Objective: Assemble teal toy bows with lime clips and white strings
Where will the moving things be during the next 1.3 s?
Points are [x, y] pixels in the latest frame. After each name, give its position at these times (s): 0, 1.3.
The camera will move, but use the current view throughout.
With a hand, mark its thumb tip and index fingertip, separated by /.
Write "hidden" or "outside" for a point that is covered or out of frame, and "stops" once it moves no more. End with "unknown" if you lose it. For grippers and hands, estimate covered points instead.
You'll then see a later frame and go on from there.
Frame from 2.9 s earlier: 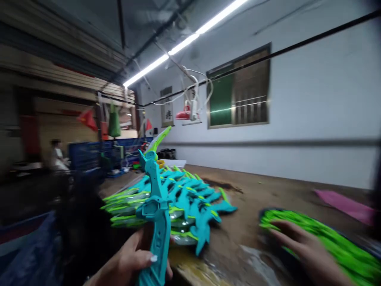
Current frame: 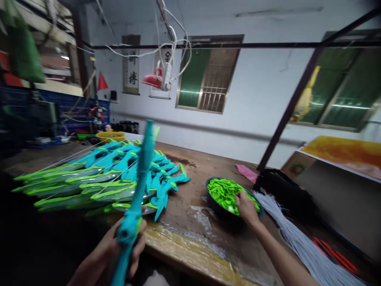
teal and lime toy bow: [129, 227] [153, 239]
left hand: [127, 228]/[143, 209] [159, 244]/[151, 229]
right hand: [228, 191]/[231, 193] [165, 259]/[156, 254]

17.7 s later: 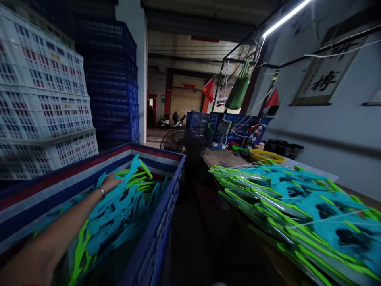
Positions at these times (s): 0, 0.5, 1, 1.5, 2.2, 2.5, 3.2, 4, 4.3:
teal and lime toy bow: [116, 193] [178, 115] outside hidden hidden hidden hidden hidden hidden
left hand: [124, 172]/[122, 172] [171, 99]/[174, 102] outside unknown

